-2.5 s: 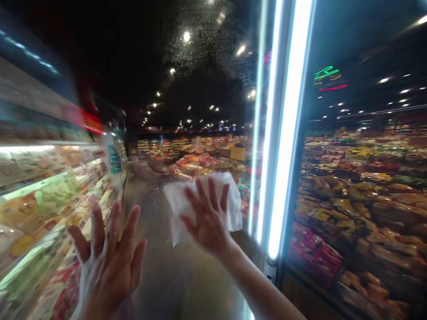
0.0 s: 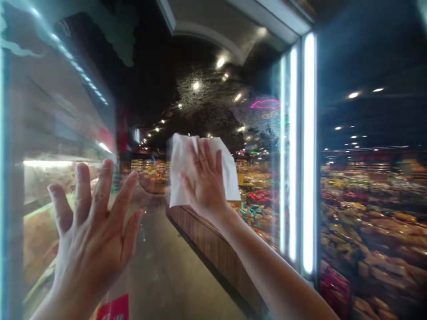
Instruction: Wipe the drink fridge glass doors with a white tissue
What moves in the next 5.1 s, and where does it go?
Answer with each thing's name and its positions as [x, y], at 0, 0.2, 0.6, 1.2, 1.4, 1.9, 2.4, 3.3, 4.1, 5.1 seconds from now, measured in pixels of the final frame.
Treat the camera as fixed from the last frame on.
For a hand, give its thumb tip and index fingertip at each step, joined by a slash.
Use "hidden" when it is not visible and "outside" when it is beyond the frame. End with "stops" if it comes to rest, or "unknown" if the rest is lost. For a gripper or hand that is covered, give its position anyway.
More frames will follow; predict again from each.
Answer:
white tissue: [203, 171] [206, 178] [244, 165] [296, 160] [284, 169] [269, 164] [249, 139] [168, 173] outside [226, 313]
left hand: [140, 210]/[138, 174] [174, 203]/[184, 170] [235, 186]/[252, 157] [283, 181]/[296, 156] [283, 181]/[293, 157] [255, 173]/[263, 147] [198, 176]/[205, 143] [113, 230]/[107, 189] outside outside
right hand: [175, 177]/[182, 144] [190, 179]/[198, 146] [233, 166]/[242, 140] [276, 162]/[291, 140] [273, 168]/[288, 145] [255, 164]/[262, 139] [224, 144]/[233, 115] [137, 186]/[147, 149] outside/[133, 305] outside/[210, 307]

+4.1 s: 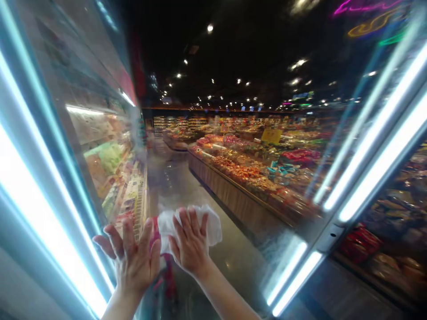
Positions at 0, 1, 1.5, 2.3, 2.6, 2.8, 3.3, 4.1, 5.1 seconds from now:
white tissue: [189, 229] [243, 235] [277, 244] [313, 237] [325, 212] [305, 221] [238, 190] [118, 135] outside
left hand: [154, 243]/[152, 231] [216, 257]/[229, 241] [255, 250]/[269, 234] [277, 244]/[294, 228] [264, 243]/[284, 228] [240, 240]/[257, 225] [181, 244]/[186, 228] [132, 241]/[115, 231] [131, 171]/[106, 132]
right hand: [172, 235]/[169, 214] [227, 246]/[230, 229] [264, 247]/[269, 233] [301, 233]/[321, 222] [304, 218]/[330, 208] [287, 222]/[311, 210] [215, 210]/[218, 188] [108, 173]/[61, 148] unknown

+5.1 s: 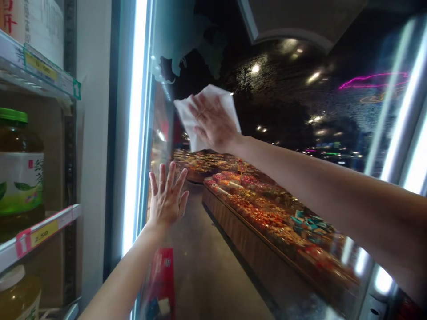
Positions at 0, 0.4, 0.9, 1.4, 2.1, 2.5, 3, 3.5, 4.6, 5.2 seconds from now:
white tissue: [237, 122] [261, 99] [282, 115] [391, 109] [342, 152] [291, 168] [258, 169] [214, 231] [201, 258] [260, 261]
left hand: [185, 191]/[186, 170] [206, 172]/[213, 147] [258, 156]/[274, 129] [325, 148]/[342, 119] [296, 171]/[320, 144] [242, 181]/[260, 156] [200, 192]/[207, 168] [174, 254]/[179, 235] [176, 269]/[179, 252] [221, 262]/[228, 245]

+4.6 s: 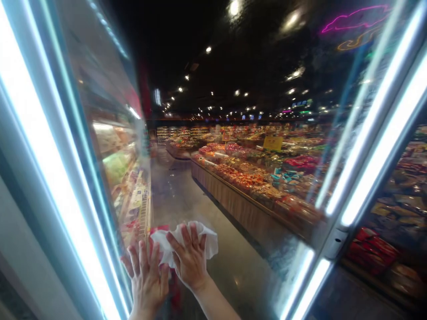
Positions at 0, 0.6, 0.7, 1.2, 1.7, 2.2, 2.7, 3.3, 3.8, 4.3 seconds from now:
white tissue: [185, 244] [246, 229] [254, 241] [310, 219] [326, 204] [293, 204] [288, 192] [260, 160] [193, 175] [192, 121]
left hand: [161, 260]/[156, 247] [208, 240]/[212, 225] [216, 237]/[221, 221] [241, 232]/[250, 216] [242, 231]/[251, 215] [237, 224]/[246, 207] [224, 211]/[227, 191] [176, 215]/[178, 193] [153, 206]/[149, 182] [147, 193]/[138, 166]
right hand: [171, 249]/[167, 236] [235, 232]/[238, 216] [244, 234]/[249, 218] [291, 221]/[309, 209] [302, 206]/[326, 195] [285, 200]/[301, 183] [270, 193]/[284, 174] [231, 175]/[239, 150] [180, 181]/[163, 160] [174, 138]/[153, 111]

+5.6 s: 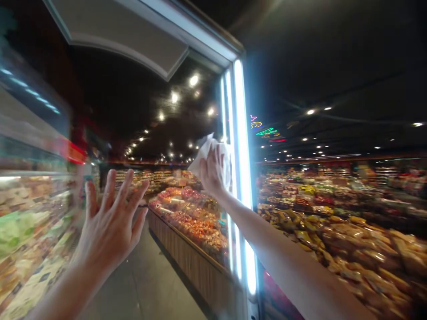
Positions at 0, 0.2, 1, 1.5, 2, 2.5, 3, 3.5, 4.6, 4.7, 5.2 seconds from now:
white tissue: [212, 160] [221, 171] [211, 135] [152, 124] [30, 132] [78, 139] [82, 274] outside outside [231, 286] [235, 257]
left hand: [143, 208]/[150, 180] [168, 200]/[177, 175] [145, 189]/[148, 163] [72, 194]/[72, 162] outside outside outside outside outside outside/[197, 317] outside/[199, 299]
right hand: [202, 161]/[211, 141] [207, 173]/[210, 153] [192, 136]/[194, 114] [133, 129]/[134, 102] [0, 130]/outside [33, 149]/[59, 117] [67, 284]/[71, 246] outside/[131, 301] outside/[222, 299] [222, 301]/[226, 279] [228, 271]/[233, 251]

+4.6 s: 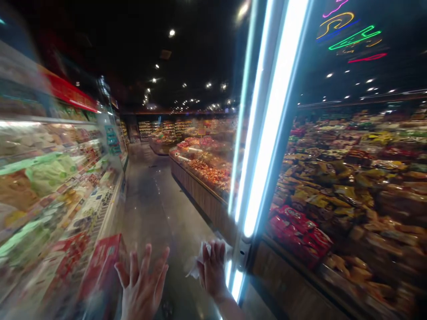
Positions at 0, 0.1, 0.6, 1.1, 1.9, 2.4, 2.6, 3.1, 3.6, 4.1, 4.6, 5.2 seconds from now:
white tissue: [209, 259] [218, 228] [228, 204] [206, 216] [69, 259] [8, 309] outside [47, 287] [100, 270] [145, 266] [184, 258] [200, 253]
left hand: [168, 268]/[167, 252] [169, 266]/[169, 251] [173, 254]/[172, 238] [150, 256]/[144, 241] [26, 291]/outside outside outside outside [43, 313]/[16, 306] [98, 290]/[94, 277] [149, 280]/[154, 265] [153, 276]/[159, 260]
right hand: [203, 250]/[204, 238] [207, 237]/[212, 223] [218, 215]/[227, 197] [195, 223]/[206, 206] [63, 271]/[45, 257] outside outside [31, 305]/[11, 289] [93, 280]/[82, 263] [136, 276]/[126, 260] [174, 260]/[177, 245] [197, 251]/[210, 240]

